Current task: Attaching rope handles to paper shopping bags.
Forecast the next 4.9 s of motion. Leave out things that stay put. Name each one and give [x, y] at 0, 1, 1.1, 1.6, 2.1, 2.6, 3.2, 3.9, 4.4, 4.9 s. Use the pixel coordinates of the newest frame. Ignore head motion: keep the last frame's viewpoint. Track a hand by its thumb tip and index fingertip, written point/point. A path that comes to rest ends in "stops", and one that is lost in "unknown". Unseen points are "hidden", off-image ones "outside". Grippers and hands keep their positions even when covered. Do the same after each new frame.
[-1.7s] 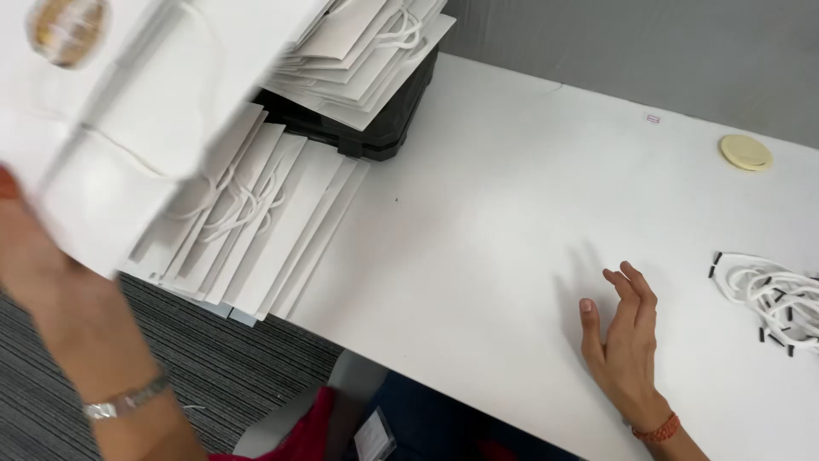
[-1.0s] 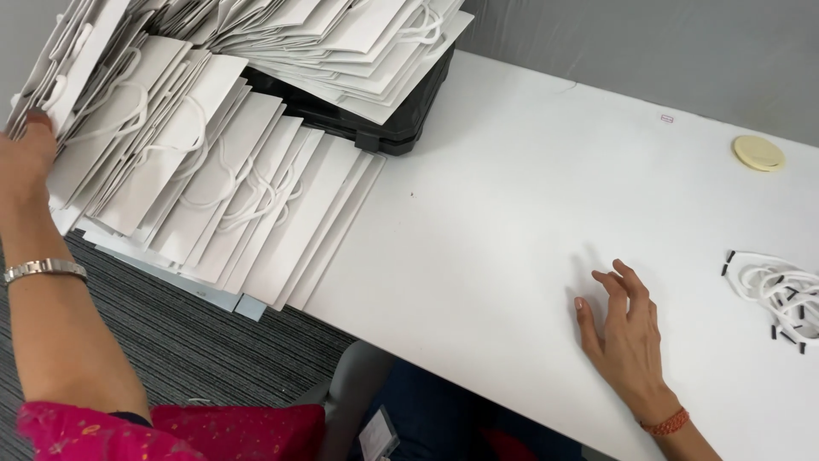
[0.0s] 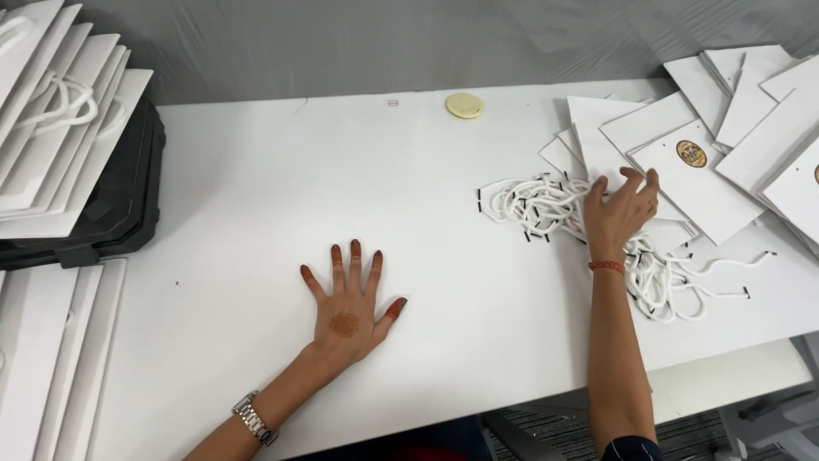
white paper bag with round logo: [695, 179] [648, 118] [603, 136] [608, 172] [604, 77] [655, 95] [357, 311] [358, 326] [353, 325] [358, 332]
white rope handle with black tips: hidden hidden hidden hidden hidden [566, 260] [566, 260] [558, 261] [483, 245] [452, 262]
left hand: [401, 303]/[377, 255] [408, 300]/[386, 251] [410, 299]/[385, 253] [411, 298]/[387, 253] [412, 297]/[388, 253] [412, 295]/[387, 251] [259, 229]/[257, 225] [383, 300]/[378, 246] [383, 300]/[373, 257] [376, 282]/[371, 263]
right hand: [603, 179]/[625, 170] [692, 175]/[690, 159] [634, 183]/[639, 174] [544, 172]/[574, 154] [636, 152]/[637, 135] [722, 159]/[725, 135] [390, 398]/[386, 351] [562, 252]/[571, 255] [450, 249]/[449, 239] [387, 276]/[382, 266]

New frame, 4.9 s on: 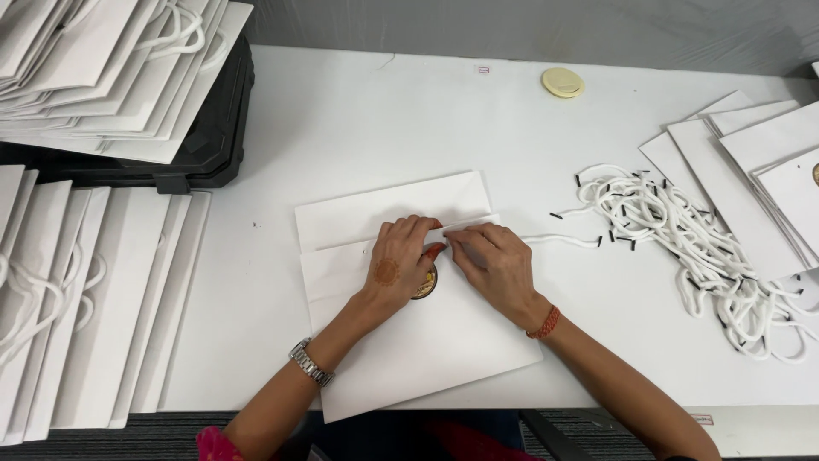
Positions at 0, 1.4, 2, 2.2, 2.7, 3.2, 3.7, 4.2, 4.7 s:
white paper bag with round logo: [416, 295] [433, 306] [431, 305] [433, 305] [436, 312] [438, 312] [436, 316] [437, 319] [420, 293]
white rope handle with black tips: [540, 239] [544, 260] [547, 254] [551, 254] [555, 267] [545, 276] [524, 293] [528, 302] [524, 251]
left hand: [438, 248]/[436, 227] [449, 262]/[457, 246] [443, 257]/[452, 242] [447, 259]/[453, 244] [457, 268]/[461, 253] [460, 268]/[465, 256] [466, 279]/[469, 262] [476, 282]/[472, 267] [436, 244]/[439, 226]
right hand: [455, 243]/[453, 232] [463, 257]/[471, 248] [465, 255]/[468, 244] [465, 255]/[476, 231] [469, 277]/[473, 251] [469, 276]/[472, 253] [487, 256]/[484, 263] [485, 259]/[487, 267] [562, 211]/[582, 206]

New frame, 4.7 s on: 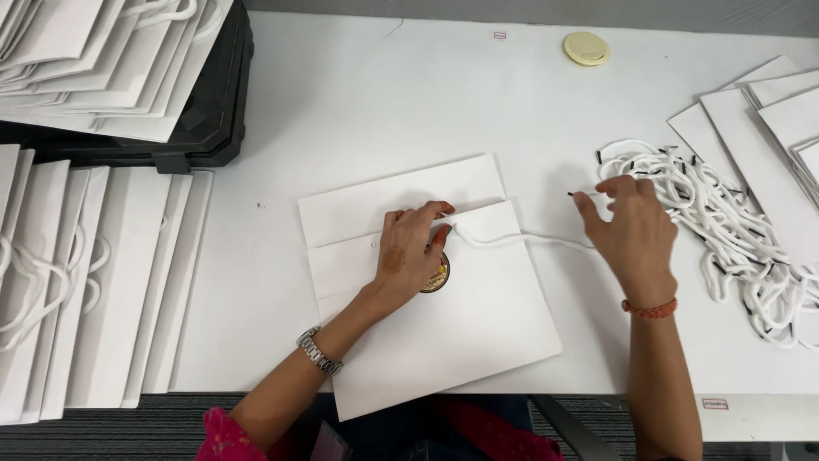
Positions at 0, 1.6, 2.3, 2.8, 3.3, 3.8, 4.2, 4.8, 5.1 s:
white paper bag with round logo: [426, 282] [463, 290] [475, 290] [475, 290] [476, 291] [479, 294] [483, 299] [491, 176] [461, 186]
white rope handle with black tips: [537, 238] hidden [495, 209] [493, 210] [515, 210] [510, 228] [463, 243] [529, 209] [477, 217]
left hand: [443, 230]/[447, 212] [437, 245]/[430, 236] [419, 247]/[442, 230] [422, 247]/[444, 230] [422, 244]/[441, 224] [415, 236]/[430, 230] [397, 203]/[394, 190] [317, 150]/[316, 145] [441, 207]/[409, 171]

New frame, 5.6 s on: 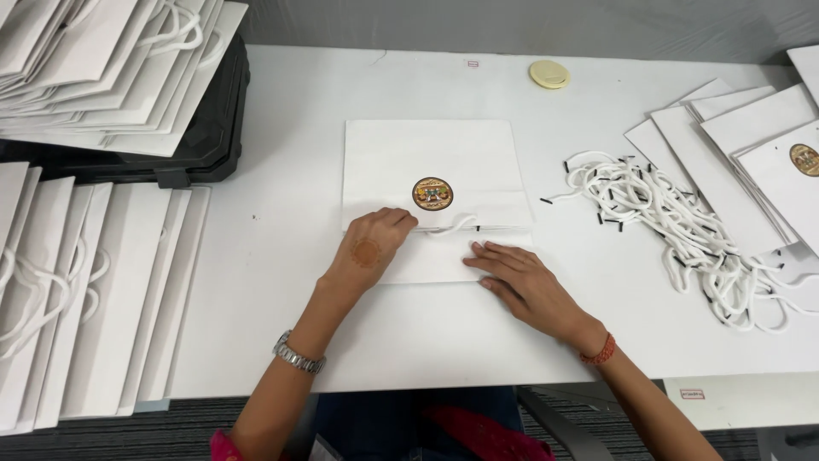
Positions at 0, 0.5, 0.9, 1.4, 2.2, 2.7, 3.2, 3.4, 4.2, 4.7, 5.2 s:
white paper bag with round logo: [435, 201] [435, 209] [425, 220] [415, 248] [406, 226] [390, 227] [391, 233] [395, 234] [399, 231] stops
white rope handle with black tips: [448, 227] [425, 216] [387, 204] [415, 236] [378, 204] [366, 204] [372, 209] [376, 209] stops
white rope handle with black tips: hidden hidden [572, 195] [572, 195] [568, 198] [532, 214] [529, 218] stops
left hand: [395, 233]/[408, 223] [393, 218]/[408, 190] [355, 205]/[362, 161] [394, 224]/[405, 210] [434, 244]/[434, 221] [405, 239]/[415, 222] [412, 246]/[419, 229] [415, 249]/[423, 231] [423, 257]/[431, 241] [424, 255]/[431, 236] [430, 254]/[434, 238]
right hand: [481, 286]/[468, 261] [484, 285]/[469, 265] [489, 297]/[468, 276] [492, 315]/[468, 297] [548, 203]/[555, 199] [460, 243]/[454, 232] [459, 245]/[458, 232] [459, 248]/[466, 235] [461, 251]/[469, 235] [461, 252]/[459, 238] [464, 243]/[459, 240]

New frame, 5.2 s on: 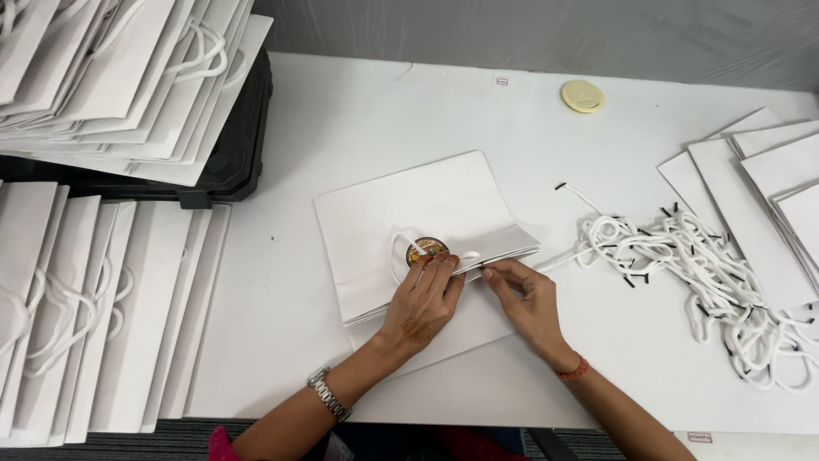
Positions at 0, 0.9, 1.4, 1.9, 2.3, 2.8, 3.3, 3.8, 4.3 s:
white paper bag with round logo: [425, 256] [432, 259] [445, 245] [441, 246] [435, 247] [445, 255] [443, 254] [445, 251] [463, 242]
white rope handle with black tips: [402, 234] [405, 235] [418, 216] [413, 215] [411, 220] [422, 225] [420, 226] [422, 217] [444, 205]
white rope handle with black tips: [557, 261] [561, 263] [568, 258] [560, 256] [564, 270] [568, 270] [567, 270] [568, 271] [577, 265]
left hand: [450, 285]/[455, 269] [462, 289]/[468, 273] [453, 277]/[442, 257] [429, 265]/[434, 244] [430, 267]/[443, 252] [447, 278]/[459, 268] [447, 278]/[454, 268] [451, 275]/[452, 271] [415, 256]/[415, 251]
right hand: [486, 274]/[481, 269] [490, 268]/[489, 267] [510, 250]/[502, 256] [497, 266]/[504, 251] [481, 270]/[483, 258] [487, 270]/[490, 257] [484, 271]/[489, 262] [481, 275]/[487, 267] [499, 261]/[505, 253]

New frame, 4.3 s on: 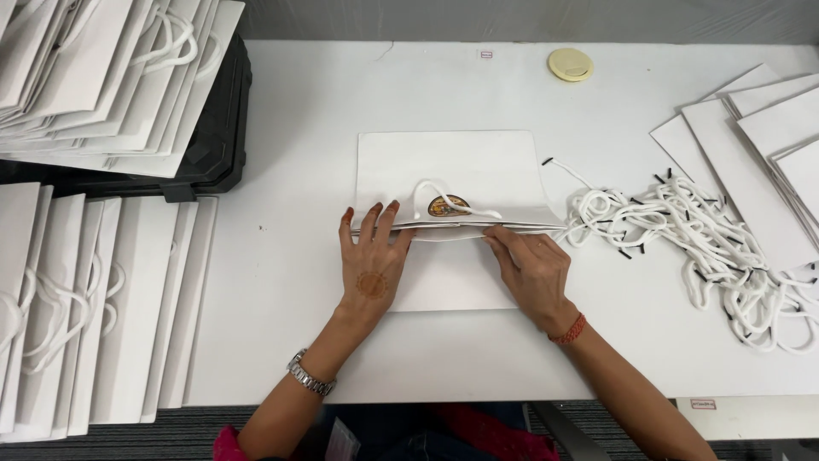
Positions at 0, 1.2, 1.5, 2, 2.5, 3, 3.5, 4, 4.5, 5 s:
white paper bag with round logo: [450, 220] [432, 194] [443, 206] [457, 217] [458, 225] [460, 223] [471, 218] stops
white rope handle with black tips: [430, 184] [408, 170] [414, 178] [424, 185] [428, 191] [431, 191] [442, 190] stops
white rope handle with black tips: [563, 236] [581, 241] [508, 218] [510, 226] [517, 233] [519, 236] [534, 260] stops
left hand: [404, 237]/[404, 233] [401, 233]/[402, 221] [414, 235]/[410, 227] [420, 241]/[417, 235] [422, 247]/[419, 240] [429, 250]/[425, 244] [429, 259]/[430, 249] [431, 262]/[436, 250] [435, 259]/[439, 243] [437, 261]/[442, 248]
right hand: [488, 237]/[493, 228] [676, 283]/[680, 261] [470, 256]/[468, 241] [438, 247]/[442, 241] [441, 247]/[446, 250] [443, 247]/[457, 239] [453, 258]/[453, 247] [458, 249]/[464, 246] [461, 244]/[465, 240] [464, 242]/[466, 239]

